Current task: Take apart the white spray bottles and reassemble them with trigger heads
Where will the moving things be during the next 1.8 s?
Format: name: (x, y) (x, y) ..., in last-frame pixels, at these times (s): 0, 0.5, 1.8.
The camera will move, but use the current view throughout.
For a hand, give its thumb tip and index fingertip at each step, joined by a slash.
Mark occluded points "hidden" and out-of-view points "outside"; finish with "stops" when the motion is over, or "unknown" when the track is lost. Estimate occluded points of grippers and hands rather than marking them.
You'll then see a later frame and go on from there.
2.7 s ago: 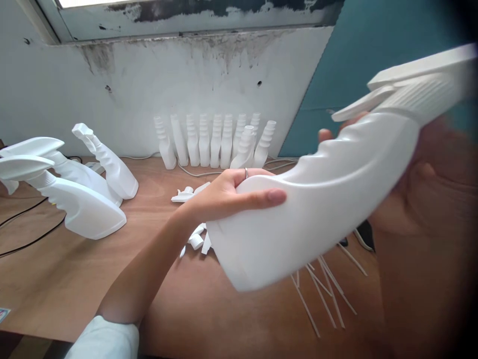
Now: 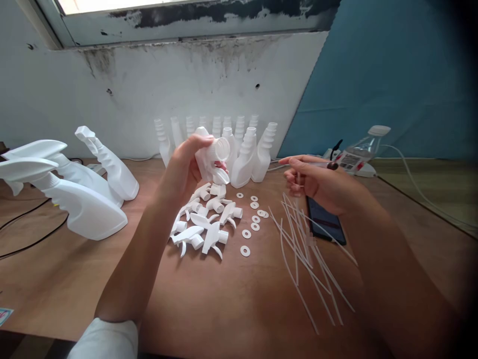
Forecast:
white trigger spray head: (213, 157) (224, 177) (234, 187)
clear-handled screwdriver: (314, 164) (326, 164) (307, 191)
left hand: (216, 136)/(216, 154) (234, 159)/(226, 170) (245, 172)/(240, 178)
right hand: (286, 161)/(281, 165) (326, 144)/(294, 153) (282, 193)/(282, 191)

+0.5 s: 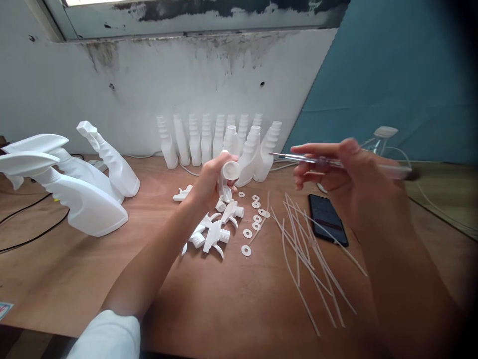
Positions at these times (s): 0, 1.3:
white trigger spray head: (228, 176) (238, 186)
clear-handled screwdriver: (336, 164) (316, 190)
left hand: (239, 157)/(230, 168) (250, 170)/(244, 176)
right hand: (338, 143)/(302, 152) (290, 193)/(290, 190)

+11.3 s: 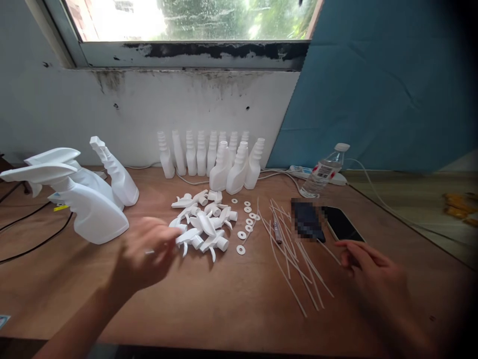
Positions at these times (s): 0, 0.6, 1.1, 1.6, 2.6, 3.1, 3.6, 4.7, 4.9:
white plastic bottle: (96, 214) (96, 214) (96, 208) (226, 199) (193, 236) (195, 165) (203, 168) (210, 159) (210, 159)
white trigger spray head: (43, 177) (43, 177) (37, 180) (269, 165) (375, 150) hidden hidden (199, 156) (194, 155)
right hand: (345, 242)/(337, 247) (291, 210)/(286, 212) (293, 211)/(287, 213) (252, 188)/(254, 176) (372, 180)/(361, 154) unknown

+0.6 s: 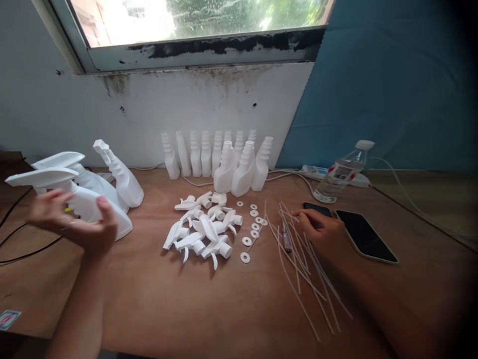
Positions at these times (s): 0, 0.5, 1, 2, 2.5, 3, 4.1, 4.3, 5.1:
white plastic bottle: (93, 207) (94, 212) (223, 206) (184, 248) (196, 166) (205, 169) (206, 163) stops
white trigger spray head: (46, 181) (41, 185) (271, 169) (411, 154) hidden hidden (196, 158) (191, 158) (193, 169)
right hand: (301, 216)/(294, 218) (303, 217)/(295, 219) (251, 196)/(254, 181) (406, 192)/(388, 156) unknown

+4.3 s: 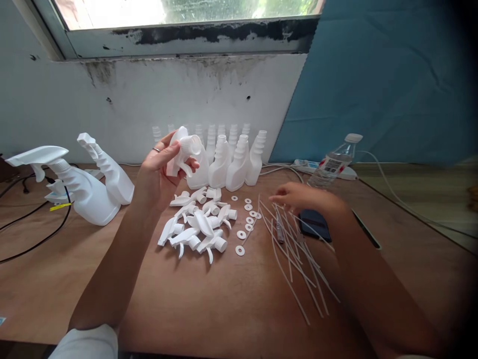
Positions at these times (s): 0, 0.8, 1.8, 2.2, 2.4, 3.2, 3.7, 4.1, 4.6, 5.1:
white trigger spray head: (184, 151) (186, 163) (185, 163) (197, 178) (207, 185) (215, 186) (209, 185) (217, 187) (212, 188) (214, 190)
clear-handled screwdriver: (279, 228) (279, 228) (282, 229) (283, 195) (266, 178) (250, 203) (244, 196) (250, 202) (245, 199) (264, 176)
left hand: (182, 143)/(182, 136) (181, 155)/(185, 149) (180, 147)/(186, 150) (204, 164)/(201, 168) (214, 173)/(210, 176) (223, 182)/(221, 183) (213, 173)/(208, 171) (219, 183)/(220, 185) (216, 175)/(213, 175) (220, 179)/(216, 177)
right hand: (269, 201)/(276, 203) (265, 206)/(275, 214) (277, 218)/(283, 220) (274, 184)/(269, 189) (262, 182)/(253, 172) (239, 198)/(243, 209) (234, 194)/(241, 204) (239, 198)/(243, 207) (234, 198)/(241, 209) (263, 185)/(261, 173)

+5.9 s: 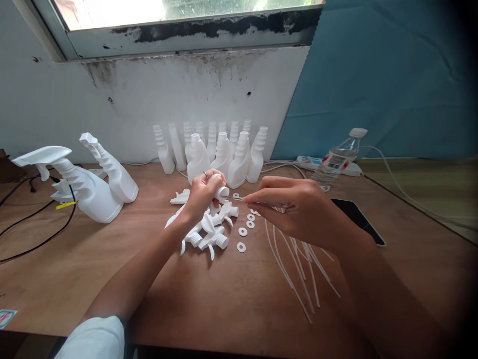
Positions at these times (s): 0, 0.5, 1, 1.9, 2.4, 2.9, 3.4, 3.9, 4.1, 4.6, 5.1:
white plastic bottle: (95, 196) (95, 196) (95, 196) (95, 196) (95, 196) (95, 196) (189, 211) (272, 223) (258, 236) (212, 248) (166, 163)
white trigger spray head: (46, 158) (46, 158) (46, 158) (46, 158) (46, 158) (46, 157) (136, 143) (365, 107) (333, 102) (418, 83) (323, 144)
clear-handled screwdriver: (265, 203) (265, 207) (266, 197) (269, 186) (276, 214) (278, 219) hidden hidden hidden hidden (277, 221)
thin white dip tube: hidden hidden hidden hidden hidden hidden hidden hidden hidden (380, 176) (328, 200)
white ring gasket: hidden hidden (215, 187) hidden hidden (198, 256) stops
left hand: (223, 181)/(223, 185) (224, 183)/(224, 185) (221, 179)/(219, 181) (220, 179)/(217, 182) (198, 175)/(196, 170) (54, 168)/(26, 157) unknown
right hand: (253, 204)/(246, 207) (250, 205)/(246, 210) (251, 196)/(246, 204) (261, 185)/(261, 190) (274, 207)/(268, 204) (271, 212)/(272, 212) (238, 228)/(230, 193) (329, 157)/(321, 157) (344, 158)/(288, 154) (455, 107)/(349, 116) unknown

